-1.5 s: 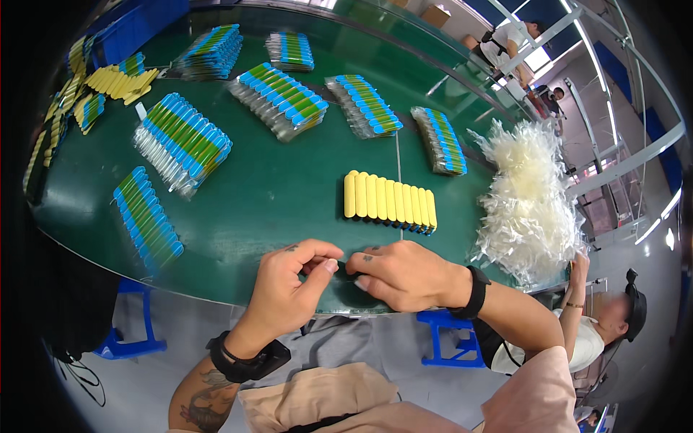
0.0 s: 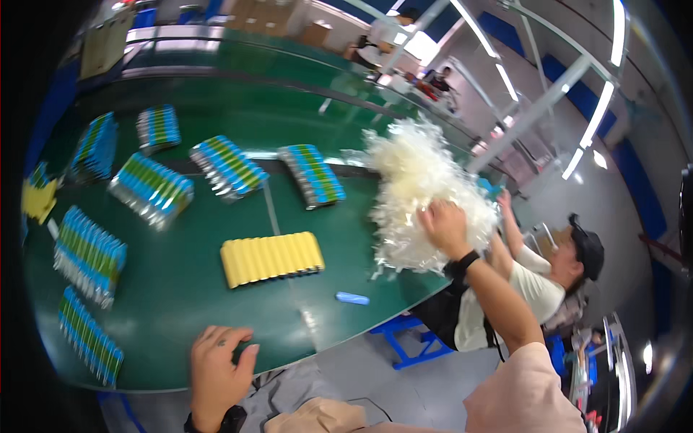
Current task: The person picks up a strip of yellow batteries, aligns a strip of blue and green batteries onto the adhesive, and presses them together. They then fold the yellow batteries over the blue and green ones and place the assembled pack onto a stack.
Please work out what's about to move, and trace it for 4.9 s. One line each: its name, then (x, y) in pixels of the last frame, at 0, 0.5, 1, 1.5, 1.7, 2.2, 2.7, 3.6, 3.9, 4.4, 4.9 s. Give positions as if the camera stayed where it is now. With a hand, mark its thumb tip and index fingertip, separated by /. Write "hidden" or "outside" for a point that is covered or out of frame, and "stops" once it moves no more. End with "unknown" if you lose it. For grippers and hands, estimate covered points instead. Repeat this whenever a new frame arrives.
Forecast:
strip of yellow-backed blue and green pieces: (91, 337) (91, 337) (91, 337) (87, 330) (86, 328) (73, 337) hidden (327, 432) (333, 376) (313, 356) (312, 357)
clear plastic film: hidden hidden hidden hidden hidden hidden hidden hidden hidden (311, 331) (292, 347)
small light blue tool: (352, 298) (352, 298) (352, 298) (352, 298) (352, 298) (352, 298) (352, 298) (352, 298) (352, 298) (352, 298) (334, 320)
left hand: (254, 348)/(249, 336) (239, 361)/(233, 348) (125, 363)/(110, 349) stops
right hand: (471, 190)/(473, 194) (343, 343)/(327, 311) (199, 394)/(151, 352) (184, 393)/(135, 352) (179, 392)/(131, 350) (170, 391)/(121, 348) (198, 432)/(143, 381) (371, 417)/(362, 414) (379, 367)/(368, 360) (365, 347)/(352, 338) (343, 324)/(342, 315)

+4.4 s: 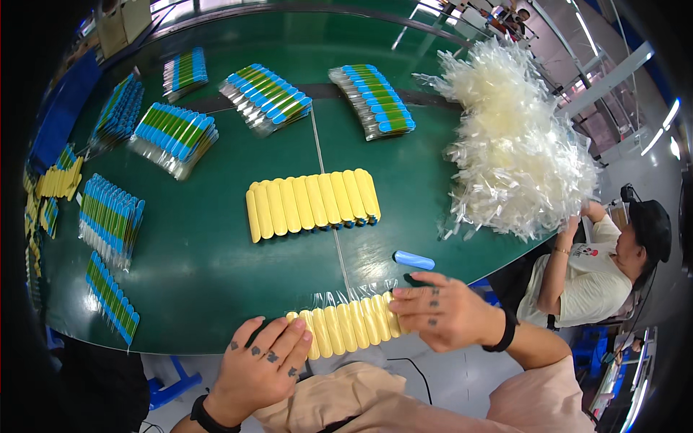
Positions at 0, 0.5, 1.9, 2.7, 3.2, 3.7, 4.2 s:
strip of yellow-backed blue and green pieces: (349, 327) (347, 328) (324, 295) (300, 294) (303, 295) (307, 295) (311, 296)
clear plastic film: (352, 294) (327, 319) stops
small light blue tool: (414, 260) (381, 287) hidden hidden hidden hidden hidden
left hand: (293, 356)/(304, 340) (260, 304)/(265, 300) (303, 297)/(298, 291) (282, 294)/(283, 292) (281, 292)/(291, 283) (280, 289)/(288, 278) (287, 294)/(293, 278)
right hand: (416, 321)/(401, 310) (393, 292)/(393, 281) (319, 313)/(313, 287) (306, 297)/(309, 287) (310, 313)/(316, 308) (313, 309)/(317, 307) (317, 314)/(317, 297)

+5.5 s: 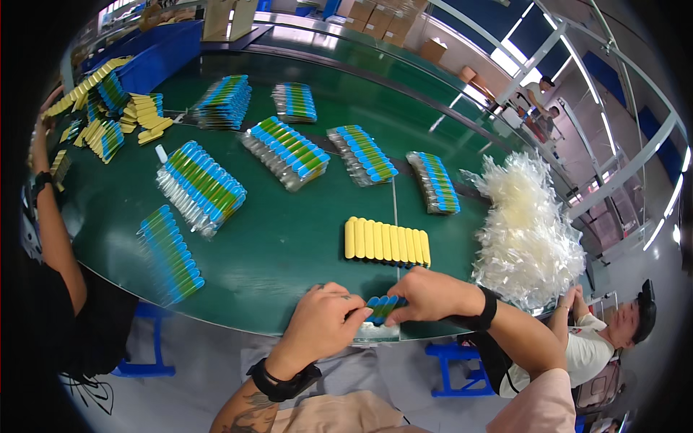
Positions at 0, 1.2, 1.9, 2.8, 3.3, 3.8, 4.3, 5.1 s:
strip of yellow-backed blue and green pieces: (381, 309) (391, 312) (389, 318) (392, 356) (399, 301) (383, 243) stops
clear plastic film: (377, 331) (377, 331) (377, 331) (377, 331) (377, 331) (377, 331) (377, 331) (350, 306)
left hand: (367, 311)/(360, 312) (363, 314)/(355, 316) (359, 310)/(350, 311) (349, 371)/(359, 364) (355, 293)/(357, 277) (347, 267)/(350, 207) (355, 294)/(354, 258) (340, 297)/(346, 289)
right hand: (387, 326)/(393, 309) (403, 322)/(423, 310) (397, 304)/(415, 302) (436, 367)/(433, 363) (442, 298)/(440, 283) (414, 268)/(422, 223) (393, 334)/(387, 284) (350, 330)/(369, 315)

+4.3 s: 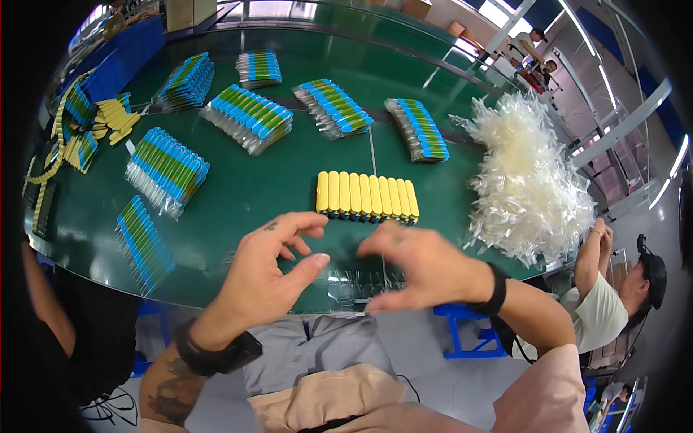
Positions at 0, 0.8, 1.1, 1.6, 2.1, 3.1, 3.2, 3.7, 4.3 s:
strip of yellow-backed blue and green pieces: (144, 244) (144, 244) (144, 244) (144, 244) (144, 244) (149, 249) (163, 267) (282, 347) (388, 345)
clear plastic film: (363, 288) (331, 274) (337, 278) (564, 247) (537, 193) hidden hidden hidden hidden
left hand: (327, 259)/(325, 218) (315, 264)/(322, 254) (320, 272)/(328, 262) (329, 296)/(333, 281) (328, 294)/(329, 276) (174, 313)/(161, 286) (188, 323)/(183, 309) (332, 401)/(310, 385) (329, 359)/(341, 347)
right hand: (381, 302)/(369, 245) (332, 300)/(352, 281) (346, 289)/(361, 281) (572, 226)/(567, 239) (553, 180)/(557, 189) (267, 400)/(252, 369) (252, 388)/(242, 359) (316, 367)/(304, 363) (438, 350)/(426, 335)

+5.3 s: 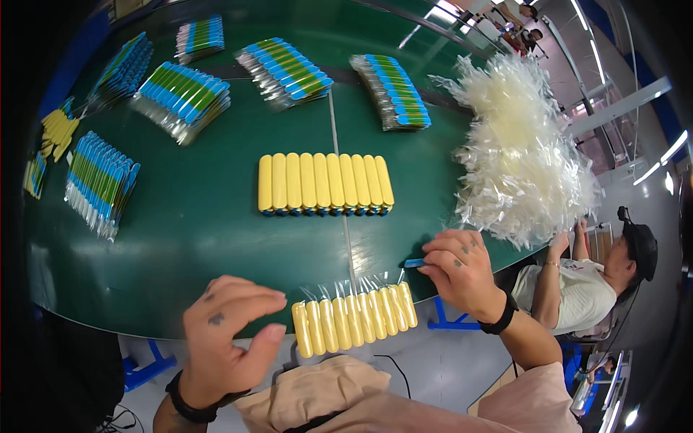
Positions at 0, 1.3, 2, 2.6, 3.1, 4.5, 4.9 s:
strip of yellow-backed blue and green pieces: (354, 319) (355, 322) (314, 292) (318, 291) (321, 296) (329, 295) (336, 290)
left hand: (284, 329)/(279, 306) (321, 343)/(312, 314) (308, 289)/(303, 294) (307, 290)/(297, 297) (304, 290)/(296, 292) stops
right hand: (424, 266)/(431, 258) (400, 292)/(399, 258) (315, 302)/(324, 288) (336, 303)/(337, 282) (341, 302)/(339, 284) (353, 303)/(362, 282) (367, 297)/(372, 276)

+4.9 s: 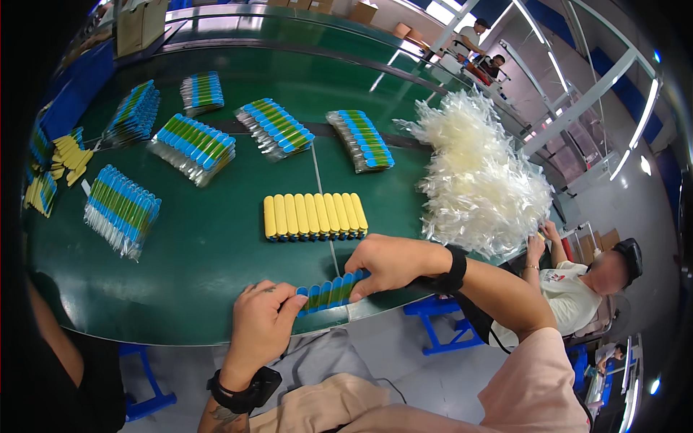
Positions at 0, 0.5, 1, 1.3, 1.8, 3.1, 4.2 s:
right hand: (355, 302)/(358, 287) (361, 294)/(359, 282) (369, 291)/(370, 279) (370, 296)/(371, 282) (375, 291)/(370, 279) (383, 289)/(379, 279) (351, 298)/(355, 291)

